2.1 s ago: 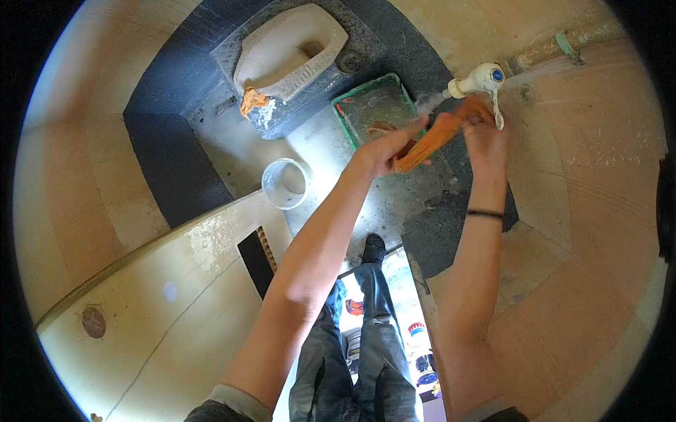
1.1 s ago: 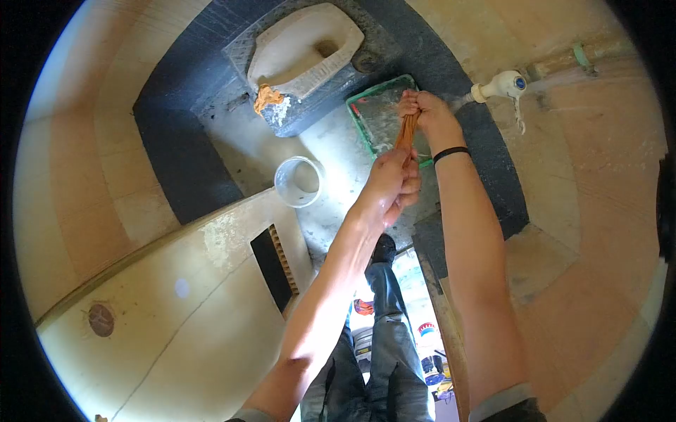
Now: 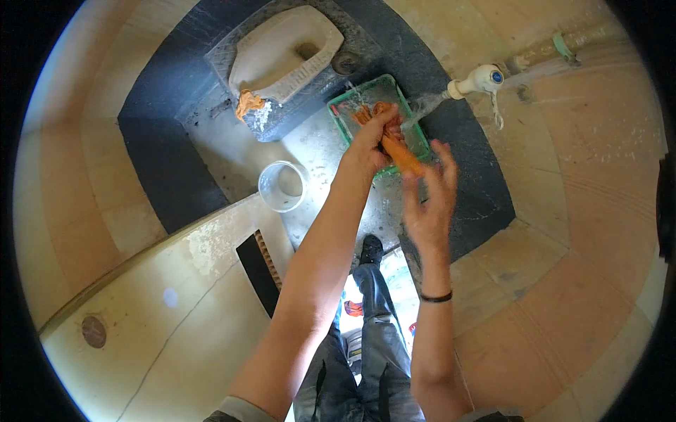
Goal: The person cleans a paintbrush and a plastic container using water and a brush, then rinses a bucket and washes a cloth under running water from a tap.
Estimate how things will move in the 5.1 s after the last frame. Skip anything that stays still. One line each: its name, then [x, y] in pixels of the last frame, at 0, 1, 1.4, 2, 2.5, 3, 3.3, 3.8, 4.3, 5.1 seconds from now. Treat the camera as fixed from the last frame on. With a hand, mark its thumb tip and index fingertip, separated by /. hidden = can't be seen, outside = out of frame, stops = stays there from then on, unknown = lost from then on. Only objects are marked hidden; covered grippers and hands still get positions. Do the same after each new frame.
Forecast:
orange cloth: [392, 141] [415, 127] [426, 120] [417, 115] [340, 174] [274, 228] [269, 264] [269, 277] [264, 317] [265, 345]
translucent plastic bucket: [282, 186] [282, 186] [282, 186] [282, 186] [282, 186] [282, 186] [282, 186] [290, 184] [405, 138] [398, 156]
left hand: [391, 104]/[397, 117] [433, 117]/[420, 118] [437, 111]/[440, 127] [430, 129]/[417, 126] [374, 172]/[373, 171] [280, 237]/[283, 237] [270, 270]/[278, 274] [272, 285]/[280, 286] [266, 324]/[271, 318] [268, 355]/[273, 351]
right hand: [405, 176]/[411, 167] [411, 82]/[409, 83] [434, 87]/[411, 78] [418, 88]/[410, 93] [382, 132]/[382, 143] [315, 202]/[324, 182] [297, 204]/[293, 197] [306, 166]/[311, 172] [383, 160]/[387, 150] [431, 166]/[425, 159]

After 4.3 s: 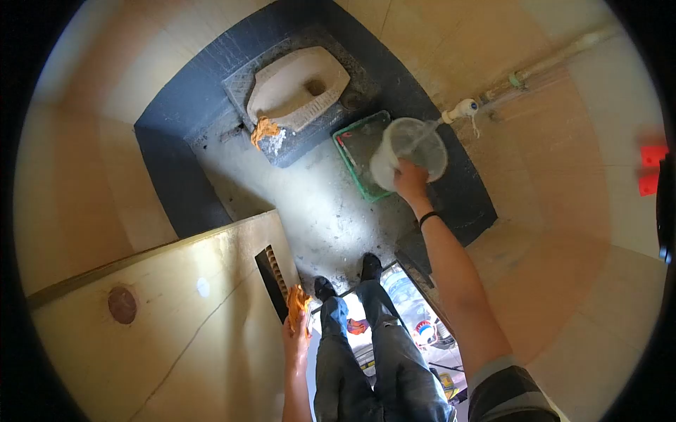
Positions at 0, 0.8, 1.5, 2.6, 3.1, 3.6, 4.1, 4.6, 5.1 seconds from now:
orange cloth: [298, 307] [296, 339] [298, 350] [295, 357] [296, 355] [294, 355] [310, 323] [395, 141] [412, 140]
translucent plastic bucket: [409, 155] [401, 172] [400, 179] [409, 134] [346, 171] [357, 157] [402, 145] [411, 137] [406, 140]
left hand: [302, 312]/[303, 310] [301, 347]/[302, 346] [304, 358]/[305, 360] [301, 365]/[294, 361] [303, 363]/[297, 357] [300, 363]/[294, 359] [309, 334]/[304, 329] [400, 153]/[387, 140] [384, 185]/[370, 180]
right hand: [395, 170]/[397, 163] [429, 176]/[423, 173] [406, 182]/[409, 177] [398, 159]/[397, 148] [387, 154]/[379, 155] [380, 155]/[375, 149] [420, 174]/[413, 165] [428, 173]/[422, 164] [425, 175]/[418, 168]

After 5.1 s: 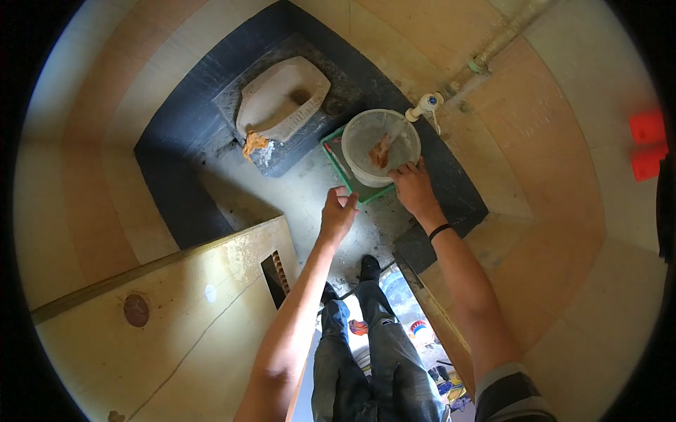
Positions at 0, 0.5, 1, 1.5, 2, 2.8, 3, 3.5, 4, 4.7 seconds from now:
orange cloth: [380, 152] [380, 152] [380, 152] [373, 159] [378, 166] [377, 159] [381, 158] [390, 157] [393, 150] [395, 145]
translucent plastic bucket: [380, 147] [385, 140] [386, 145] [389, 153] [394, 155] [386, 147] [387, 144] [395, 144] [396, 138] [398, 135]
left hand: [355, 194]/[345, 189] [346, 220]/[348, 229] [376, 171]/[376, 169] [372, 177]/[371, 170] [381, 178]/[381, 174] [377, 166]/[383, 169] [379, 166]/[384, 169] [384, 158]/[372, 165] [386, 160]/[386, 157] [388, 159]/[385, 156]
right hand: [399, 179]/[393, 173] [398, 181]/[393, 173] [391, 170]/[391, 165] [377, 140]/[380, 145] [380, 165]/[386, 152] [426, 156]/[427, 152] [449, 146]/[450, 146] [451, 142]/[450, 142] [444, 127]/[446, 129] [441, 130]/[443, 130]

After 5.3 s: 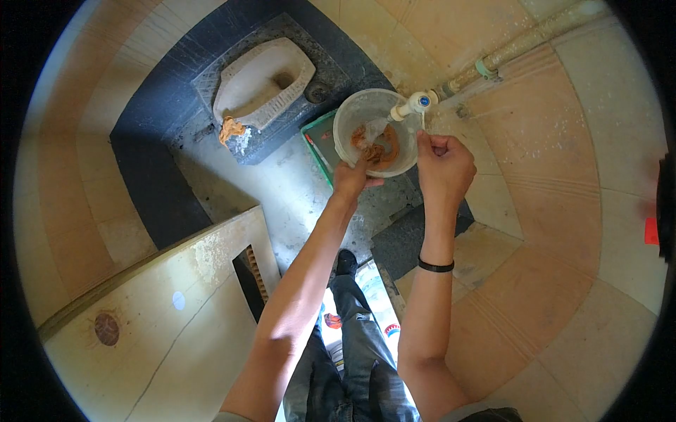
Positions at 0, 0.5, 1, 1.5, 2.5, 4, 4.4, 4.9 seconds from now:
orange cloth: [375, 148] [369, 144] [362, 144] [331, 209] [316, 283] [366, 169] stops
translucent plastic bucket: [378, 133] [373, 132] [366, 131] [325, 195] [315, 269] [367, 155] [366, 153] [374, 153]
left hand: [365, 159]/[365, 159] [360, 162]/[360, 155] [361, 161]/[357, 156] [312, 230]/[314, 219] [298, 292]/[296, 287] [351, 153]/[359, 164] [348, 153]/[355, 158] [364, 165]/[362, 157]
right hand: [424, 134]/[430, 144] [425, 132]/[430, 143] [400, 117]/[393, 131] [400, 152]/[391, 165] [366, 356]/[396, 334] [444, 126]/[429, 91] [442, 125]/[429, 93] [437, 124]/[434, 107]

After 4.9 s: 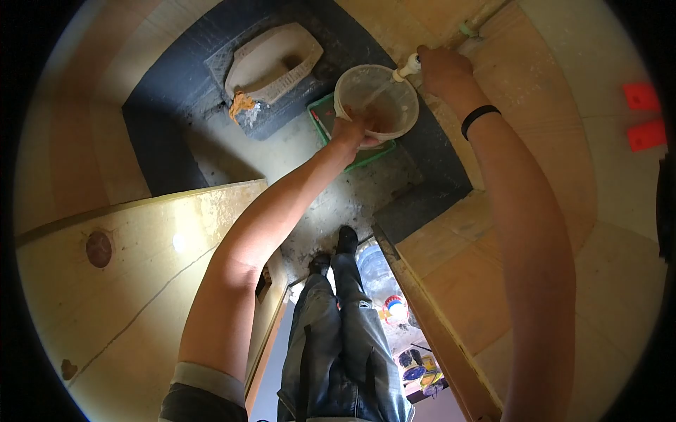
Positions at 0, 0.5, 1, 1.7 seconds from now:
orange cloth: [369, 116] [368, 118] [361, 113] [308, 191]
translucent plastic bucket: [376, 104] [373, 103] [368, 97] [313, 174]
left hand: [367, 113]/[365, 109] [363, 110]/[363, 110] [369, 111]/[367, 108] [295, 197]/[294, 190]
right hand: [429, 71]/[426, 60] [430, 77]/[429, 60] [401, 72]/[425, 72] [356, 347]/[369, 338]

